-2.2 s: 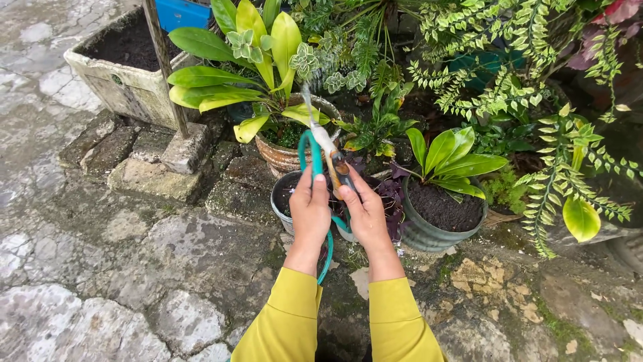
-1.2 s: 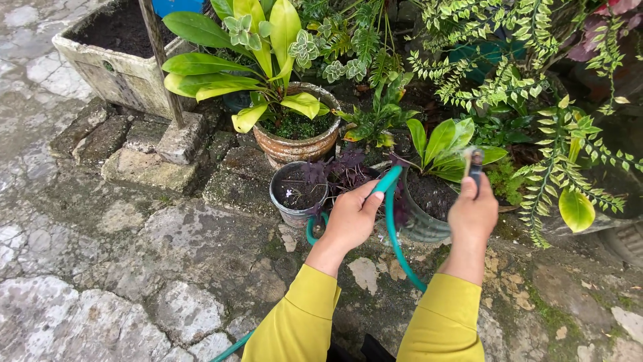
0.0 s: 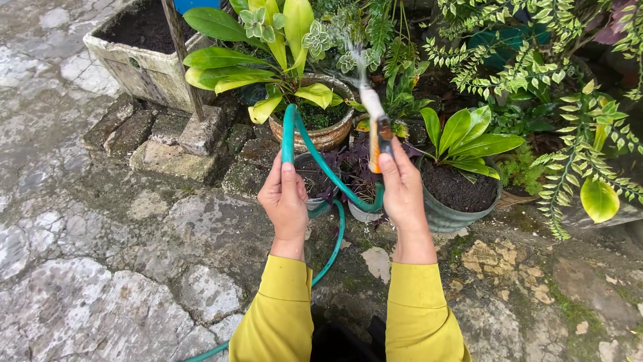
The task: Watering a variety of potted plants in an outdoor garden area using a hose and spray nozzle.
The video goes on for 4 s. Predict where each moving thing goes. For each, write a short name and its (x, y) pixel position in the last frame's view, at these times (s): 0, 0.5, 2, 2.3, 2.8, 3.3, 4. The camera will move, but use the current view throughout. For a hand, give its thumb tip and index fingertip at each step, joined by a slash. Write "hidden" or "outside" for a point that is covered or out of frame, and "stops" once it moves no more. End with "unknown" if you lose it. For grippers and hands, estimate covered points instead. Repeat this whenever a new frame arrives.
orange, white and black spray nozzle: (380, 129) (399, 185) (344, 133) (340, 135) (365, 128) (435, 134) (559, 163)
green garden hose: (288, 141) (323, 161) (278, 143) (284, 142) (297, 137) (346, 149) (374, 154)
left hand: (290, 166)/(286, 148) (319, 167)/(323, 158) (286, 166)/(280, 146) (290, 166)/(284, 146) (304, 167)/(299, 148) (342, 174)/(343, 159) (367, 180)/(368, 161)
right hand: (381, 157)/(385, 135) (405, 175)/(402, 180) (356, 164)/(361, 141) (352, 166)/(355, 141) (373, 159)/(378, 137) (417, 161)/(425, 148) (546, 175)/(555, 163)

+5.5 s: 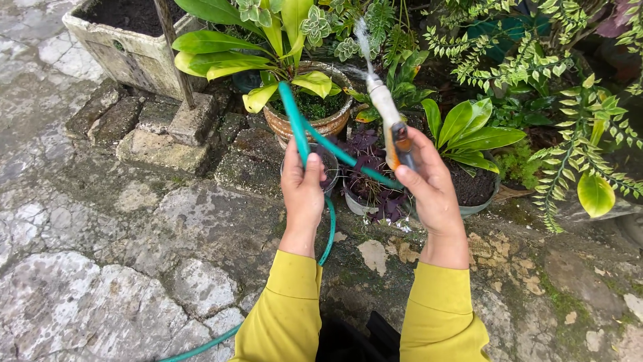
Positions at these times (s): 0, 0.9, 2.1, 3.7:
orange, white and black spray nozzle: (395, 133) (354, 123) (351, 71) outside
green garden hose: (298, 131) (332, 114) (321, 97) (320, 91)
left hand: (316, 155)/(303, 132) (334, 138)/(330, 118) (325, 122)/(324, 107) (328, 119)/(325, 103)
right hand: (397, 165)/(405, 129) (352, 149)/(359, 124) (345, 86)/(358, 76) (382, 0)/outside

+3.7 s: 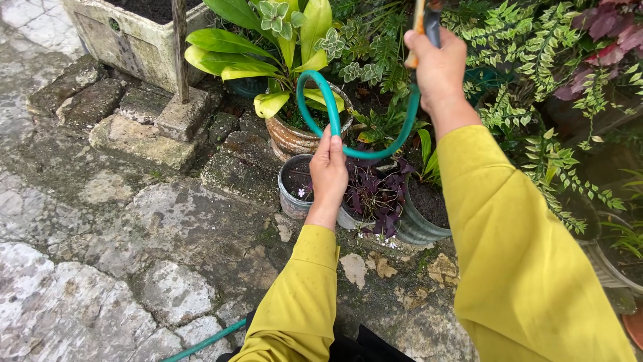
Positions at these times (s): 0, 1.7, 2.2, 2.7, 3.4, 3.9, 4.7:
orange, white and black spray nozzle: (426, 22) hidden (627, 68) (477, 99) (418, 143) (409, 178) (391, 156)
green garden hose: (332, 109) (361, 119) (374, 131) (350, 125) (334, 135) (321, 146) (376, 153)
left hand: (337, 138)/(333, 121) (356, 144)/(364, 138) (373, 148)/(376, 146) (354, 145)/(357, 141) (341, 149)/(346, 145) (325, 154)/(330, 147) (392, 183)/(384, 168)

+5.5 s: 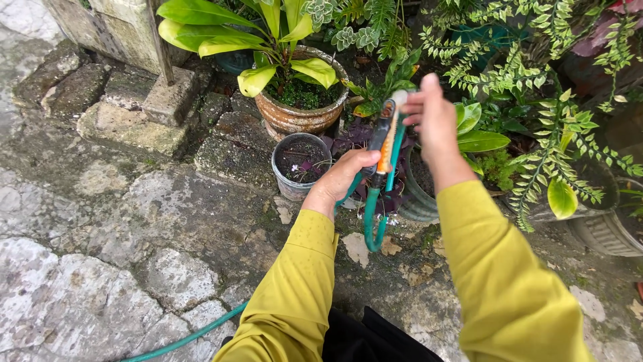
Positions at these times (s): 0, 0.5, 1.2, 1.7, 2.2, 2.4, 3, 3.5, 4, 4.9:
orange, white and black spray nozzle: (385, 139) (391, 149) (372, 128) (510, 101) (397, 203) (394, 196) (383, 203) (394, 195) (398, 197) (403, 210)
green garden hose: (396, 149) (410, 152) (360, 132) (259, 87) (226, 132) (234, 133) (315, 158) (334, 158) (354, 169) (345, 175)
left hand: (376, 156)/(388, 166) (374, 166)/(386, 180) (388, 141)/(380, 156) (315, 117)/(276, 103) (279, 151)/(236, 140) (283, 157)/(251, 139) (317, 191)/(323, 167) (342, 192)/(343, 172) (359, 194)/(362, 179) (354, 197)/(350, 181)
right hand: (420, 81)/(404, 101) (439, 109)/(446, 107) (385, 129)/(372, 140) (511, 114)/(488, 113) (406, 194)/(392, 196) (405, 192)/(388, 194) (394, 195)/(377, 203) (411, 190)/(389, 192) (409, 188)/(390, 194) (414, 201)/(405, 199)

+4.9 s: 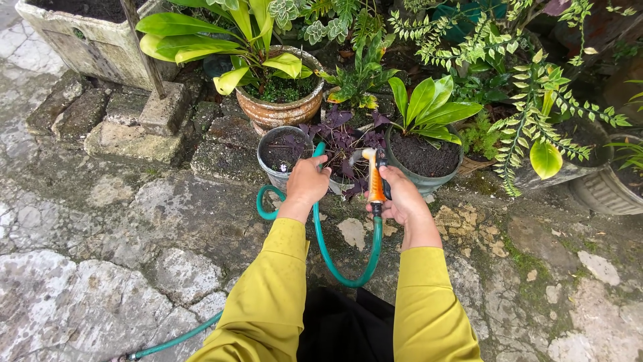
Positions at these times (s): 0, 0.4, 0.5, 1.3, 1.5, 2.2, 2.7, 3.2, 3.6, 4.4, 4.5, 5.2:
orange, white and black spray nozzle: (377, 177) (379, 169) (374, 174) (400, 137) (403, 135) (390, 138) (396, 132) (443, 153) (440, 146) (373, 138) (350, 135) (340, 131)
green garden hose: (320, 151) (318, 147) (318, 148) (305, 132) (310, 130) (320, 136) (321, 135) (322, 135) (325, 135) (302, 127) (284, 121) (268, 121)
left hand: (329, 169)/(326, 156) (329, 168)/(324, 153) (329, 168)/(324, 153) (322, 161)/(315, 143) (325, 162)/(321, 143) (334, 165)/(329, 147) (334, 165)/(330, 148) (336, 162)/(330, 145) (339, 164)/(334, 147) (320, 153)/(312, 135) (311, 148)/(300, 129) (297, 145)/(284, 126)
right hand: (384, 166)/(379, 168) (386, 162)/(378, 166) (382, 163)/(376, 167) (399, 152)/(398, 138) (399, 150)/(400, 135) (391, 150)/(393, 135) (394, 147)/(395, 131) (440, 156)/(440, 149) (437, 152)/(437, 144) (376, 150)/(371, 139) (358, 153)/(357, 136) (343, 154)/(346, 131)

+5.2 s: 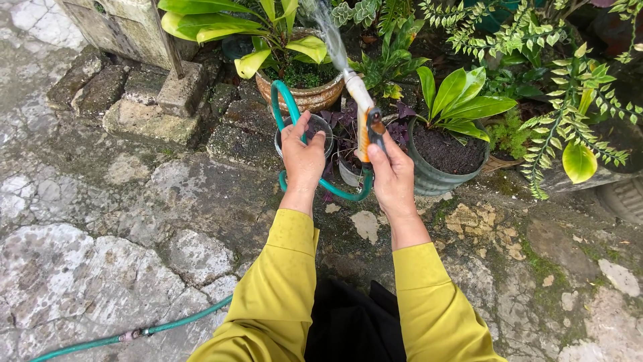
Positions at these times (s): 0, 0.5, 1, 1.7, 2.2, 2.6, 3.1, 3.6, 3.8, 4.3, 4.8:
orange, white and black spray nozzle: (369, 121) (342, 42) (346, 85) (371, 165) (393, 138) (377, 141) (391, 181) (390, 147) (378, 124) (411, 133) (385, 154)
green garden hose: (292, 106) (273, 101) (291, 106) (287, 116) (313, 117) (355, 133) (385, 159) (373, 135) (359, 126) (272, 97) (255, 108)
left hand: (321, 133)/(308, 112) (311, 129)/(295, 108) (322, 129)/(306, 114) (296, 126)/(299, 118) (328, 127)/(329, 128) (384, 156)/(377, 158) (379, 198)/(384, 190) (386, 169)/(386, 163) (381, 141)/(381, 142) (319, 115)/(291, 101) (299, 116)/(270, 104)
right hand: (371, 145)/(374, 121) (349, 70)/(350, 38) (354, 97)/(352, 78) (393, 173)/(377, 169) (403, 142)/(390, 137) (389, 131)/(375, 136) (446, 139)/(431, 145) (416, 132)/(407, 127) (369, 149)/(379, 119) (394, 156)/(395, 144) (379, 166)/(382, 157)

